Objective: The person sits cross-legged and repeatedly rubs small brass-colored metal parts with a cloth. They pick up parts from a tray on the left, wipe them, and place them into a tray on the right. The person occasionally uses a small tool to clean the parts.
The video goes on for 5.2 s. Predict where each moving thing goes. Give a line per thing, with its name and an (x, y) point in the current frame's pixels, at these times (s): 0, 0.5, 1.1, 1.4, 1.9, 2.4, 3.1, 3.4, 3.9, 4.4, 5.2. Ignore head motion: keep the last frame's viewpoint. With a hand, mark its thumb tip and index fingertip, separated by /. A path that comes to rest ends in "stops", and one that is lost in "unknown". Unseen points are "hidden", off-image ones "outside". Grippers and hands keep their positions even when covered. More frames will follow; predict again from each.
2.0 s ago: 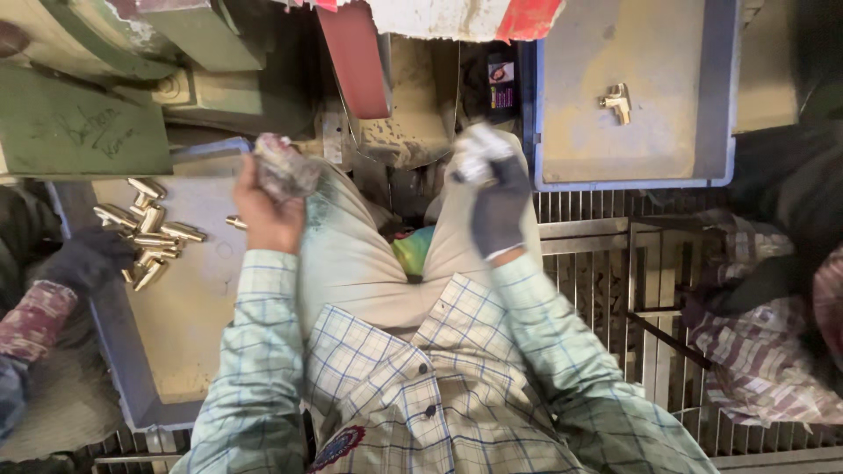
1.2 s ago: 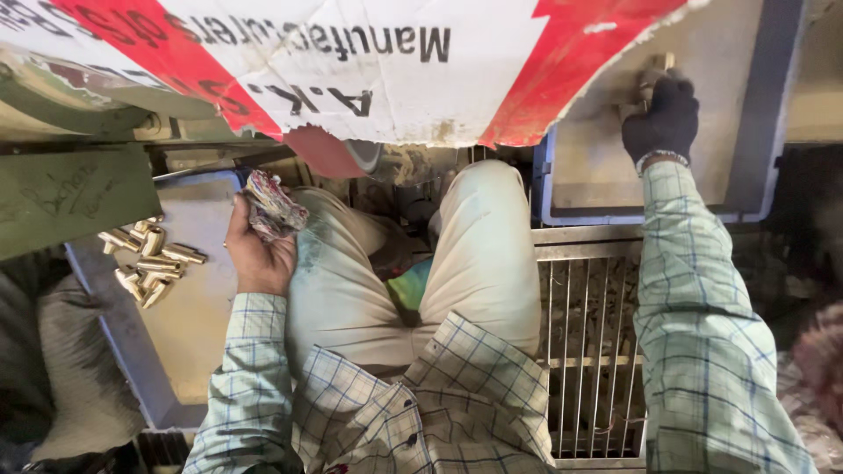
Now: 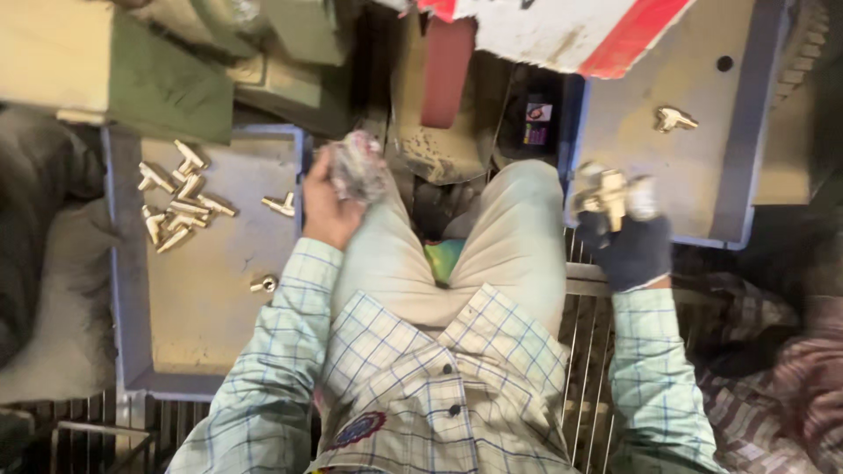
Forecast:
multicolored folded cloth: (357, 169) (425, 246) (427, 204) (429, 176) (426, 165) (425, 168) (419, 212) (424, 174) (422, 169) (419, 166) (429, 183)
brass T-shaped tap body: (607, 195) (443, 211) (454, 169) (449, 136) (437, 132) (440, 138) (447, 184) (445, 141) (438, 131) (435, 137) (450, 151)
left hand: (327, 148)/(355, 139) (415, 211)/(434, 204) (429, 168)/(437, 163) (429, 137)/(438, 143) (422, 131)/(430, 138) (421, 135)/(428, 141) (413, 179)/(425, 171) (423, 139)/(432, 147) (417, 132)/(424, 138) (416, 134)/(425, 135) (420, 151)/(423, 143)
right hand: (649, 176)/(596, 171) (446, 227)/(452, 181) (458, 180)/(470, 147) (457, 150)/(464, 122) (453, 140)/(457, 126) (462, 129)/(452, 135) (467, 200)/(467, 161) (457, 154)/(460, 122) (447, 141)/(455, 120) (460, 138)/(457, 106) (460, 152)/(451, 136)

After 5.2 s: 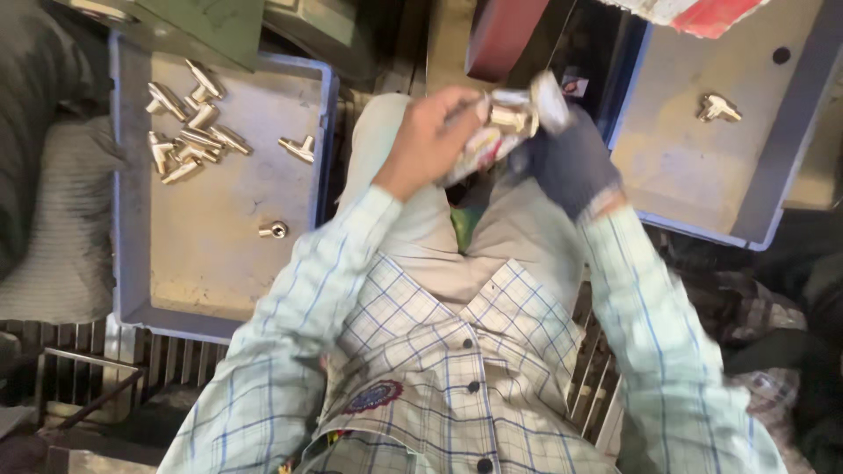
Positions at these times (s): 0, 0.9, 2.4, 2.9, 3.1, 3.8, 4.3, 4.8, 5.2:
multicolored folded cloth: (482, 149) (449, 199) (287, 165) (358, 121) (387, 128) (382, 116) (393, 126) (366, 121) (391, 145)
brass T-shaped tap body: (511, 116) (498, 194) (269, 136) stops
brass T-shaped tap body: (718, 108) (718, 108) (718, 108) (718, 108) (718, 108) (663, 141) (631, 160) (726, 160) (611, 197)
left hand: (479, 113)/(481, 105) (484, 213)/(484, 168) (265, 145)/(278, 137) (341, 99)/(350, 85) (375, 103)/(377, 90) (369, 86)/(374, 78) (378, 96)/(381, 89) (336, 98)/(355, 90) (364, 112)/(393, 114)
right hand: (520, 118)/(513, 100) (496, 197)/(519, 158) (612, 145)/(589, 128) (630, 174)/(632, 169) (662, 155)/(669, 144) (698, 101)/(745, 82) (626, 159)/(643, 160) (681, 163)/(688, 152) (676, 176)/(614, 160)

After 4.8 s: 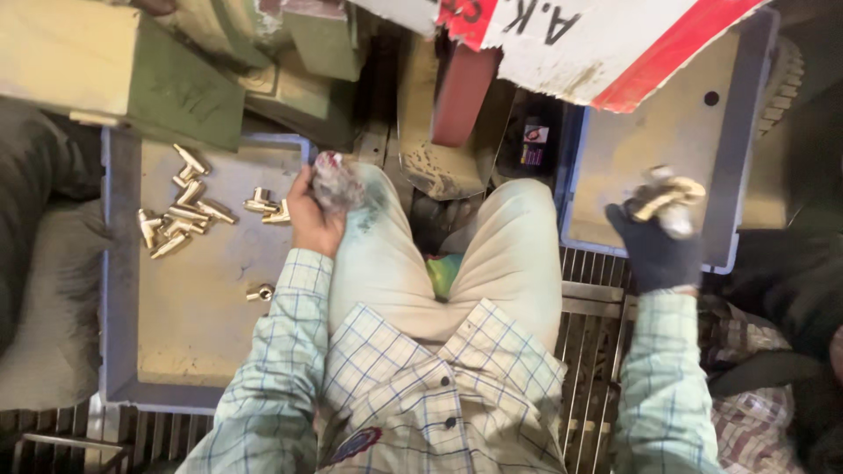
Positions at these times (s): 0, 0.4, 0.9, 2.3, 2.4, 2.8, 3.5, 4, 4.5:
multicolored folded cloth: (336, 183) (359, 204) (422, 243) (433, 189) (432, 189) (430, 188) (419, 235) (430, 209) (431, 188)
brass T-shaped tap body: (665, 196) (552, 247) (484, 230) (450, 150) (447, 151) (446, 157) (445, 217) (455, 184) (450, 150)
left hand: (306, 165)/(324, 156) (332, 177)/(358, 177) (400, 215)/(426, 213) (429, 156)/(436, 164) (429, 154)/(436, 162) (428, 157)/(433, 158) (429, 210)/(431, 194) (427, 174)/(437, 180) (426, 153)/(431, 161)
right hand: (625, 201)/(632, 190) (611, 220)/(558, 207) (486, 246)/(484, 206) (460, 164)/(462, 144) (460, 164)/(461, 145) (470, 154)/(468, 151) (471, 204)/(466, 189) (471, 194)/(471, 163) (456, 165)/(462, 147)

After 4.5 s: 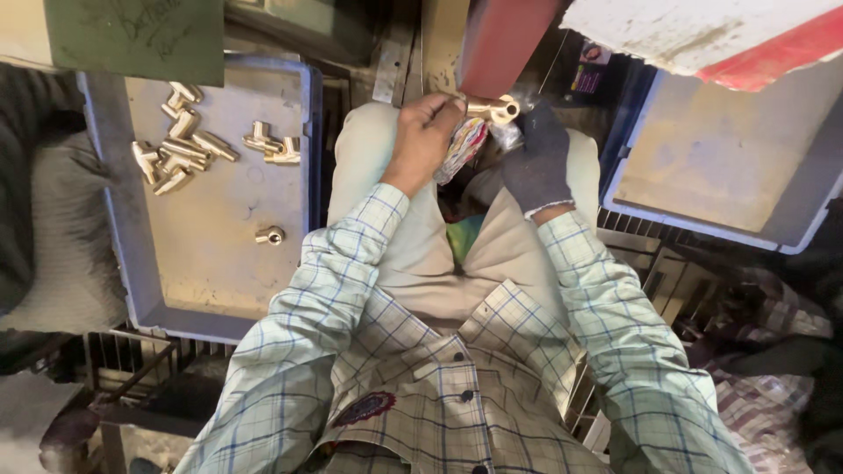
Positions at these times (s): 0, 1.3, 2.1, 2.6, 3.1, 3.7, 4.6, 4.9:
multicolored folded cloth: (462, 147) (458, 160) (428, 271) (462, 230) (458, 149) (453, 147) (399, 220) (419, 221)
brass T-shaped tap body: (493, 109) (497, 120) (516, 260) (504, 200) (491, 107) (484, 115) (506, 219) (500, 243)
left hand: (460, 104)/(466, 113) (463, 118)/(469, 121) (415, 240)/(437, 228) (462, 191)/(468, 181) (457, 107)/(462, 110) (459, 105)/(467, 110) (375, 191)/(400, 186) (403, 207)/(416, 178)
right hand: (497, 121)/(506, 99) (523, 100)/(502, 116) (528, 249)/(544, 231) (511, 217)/(524, 180) (492, 120)/(508, 87) (504, 107)/(498, 101) (474, 249)/(486, 224) (478, 254)/(500, 213)

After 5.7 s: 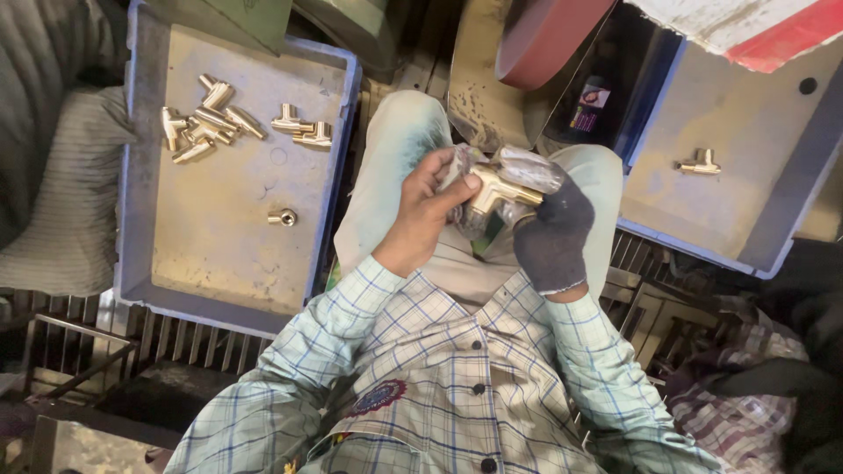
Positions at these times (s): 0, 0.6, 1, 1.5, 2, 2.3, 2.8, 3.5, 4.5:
multicolored folded cloth: (461, 184) (454, 178) (465, 205) (475, 158) (480, 137) (479, 144) (457, 185) (306, 199) (389, 112)
brass T-shaped tap body: (498, 190) (508, 178) (505, 173) (519, 136) (513, 111) (517, 112) (500, 157) (288, 187) (245, 182)
left hand: (472, 178)/(470, 149) (442, 158)/(455, 146) (476, 166)/(484, 158) (490, 122)/(492, 127) (488, 99)/(493, 102) (486, 105)/(489, 111) (455, 146)/(464, 136) (265, 173)/(279, 166) (368, 98)/(375, 89)
right hand: (507, 203)/(518, 163) (504, 200)/(525, 147) (507, 206)/(534, 141) (535, 154)/(542, 100) (526, 120)/(528, 102) (553, 88)/(519, 109) (502, 184)/(510, 119) (547, 160)/(550, 136) (647, 221)/(654, 213)

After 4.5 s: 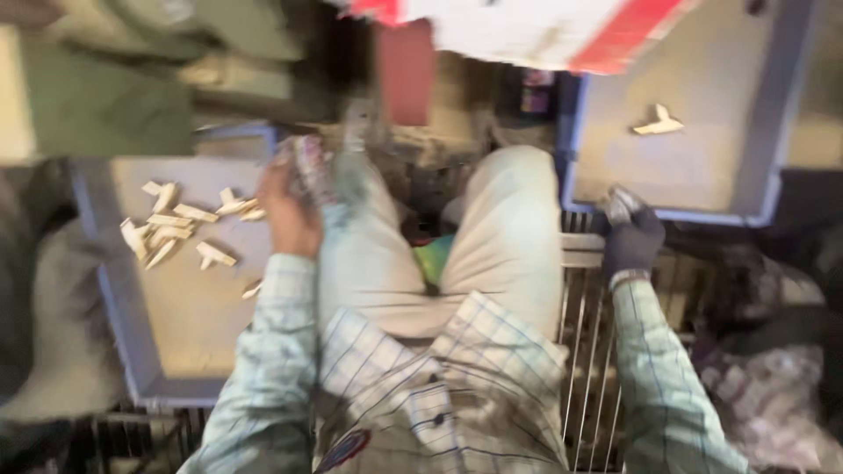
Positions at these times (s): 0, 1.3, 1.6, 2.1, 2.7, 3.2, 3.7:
multicolored folded cloth: (310, 169) (306, 163) (340, 187) (398, 290) (416, 225) (415, 180) (408, 178)
brass T-shaped tap body: (659, 122) (654, 177) (540, 234) (418, 264) (439, 198) (431, 142) (422, 149)
left hand: (284, 163)/(290, 152) (282, 157)/(292, 142) (317, 182)/(332, 167) (386, 255)/(405, 247) (416, 191)/(421, 188) (410, 144)/(416, 149) (403, 142)/(410, 143)
right hand: (612, 202)/(618, 191) (674, 180)/(659, 155) (539, 238)/(541, 198) (425, 277)/(431, 226) (448, 213)/(459, 180) (442, 150)/(444, 127) (448, 138)/(446, 128)

